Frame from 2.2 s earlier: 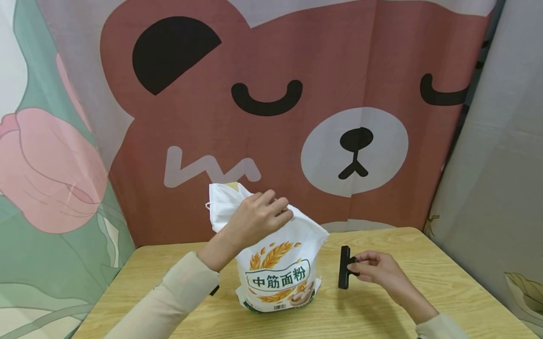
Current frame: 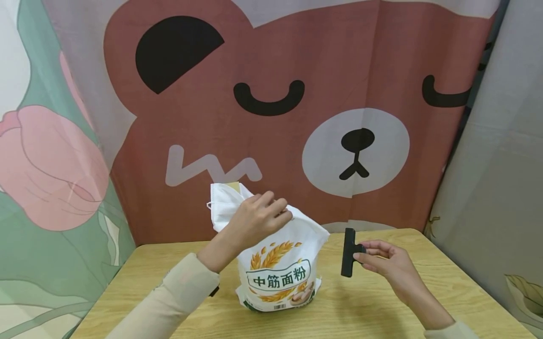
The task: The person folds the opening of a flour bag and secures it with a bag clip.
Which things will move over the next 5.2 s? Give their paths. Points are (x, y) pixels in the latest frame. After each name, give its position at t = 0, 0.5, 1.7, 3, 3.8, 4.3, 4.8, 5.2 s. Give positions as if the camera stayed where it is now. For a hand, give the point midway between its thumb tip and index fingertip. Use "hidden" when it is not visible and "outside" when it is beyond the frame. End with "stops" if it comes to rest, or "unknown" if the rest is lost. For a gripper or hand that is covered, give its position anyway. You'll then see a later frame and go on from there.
black bag clip: (350, 251) (351, 250) (349, 237) (349, 230) (343, 229) (339, 225) (335, 222) (331, 220)
right hand: (362, 250) (361, 249) (362, 240) (363, 235) (358, 231) (353, 230) (349, 230) (344, 228)

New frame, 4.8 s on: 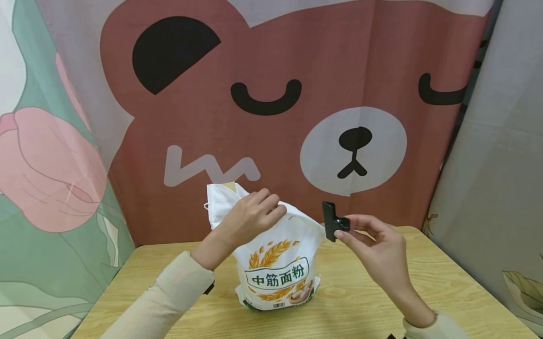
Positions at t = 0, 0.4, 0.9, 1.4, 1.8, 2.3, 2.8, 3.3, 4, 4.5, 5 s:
black bag clip: (332, 221) (328, 219) (323, 218) (316, 221) (310, 224) (304, 222) (300, 219) (297, 218) (297, 213) (300, 214) (306, 212)
right hand: (346, 228) (341, 226) (335, 225) (327, 226) (320, 229) (314, 231) (311, 229) (307, 228) (308, 223) (311, 221) (314, 216)

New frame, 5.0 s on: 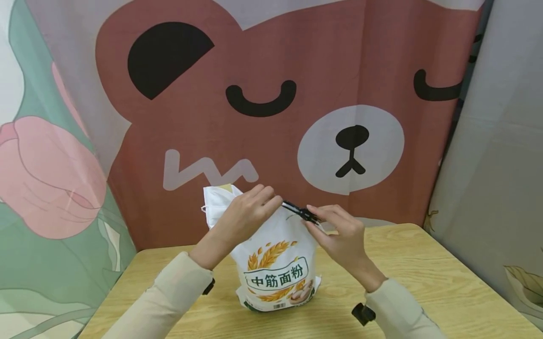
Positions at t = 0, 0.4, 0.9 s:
right hand: (310, 216) (314, 208) (316, 202)

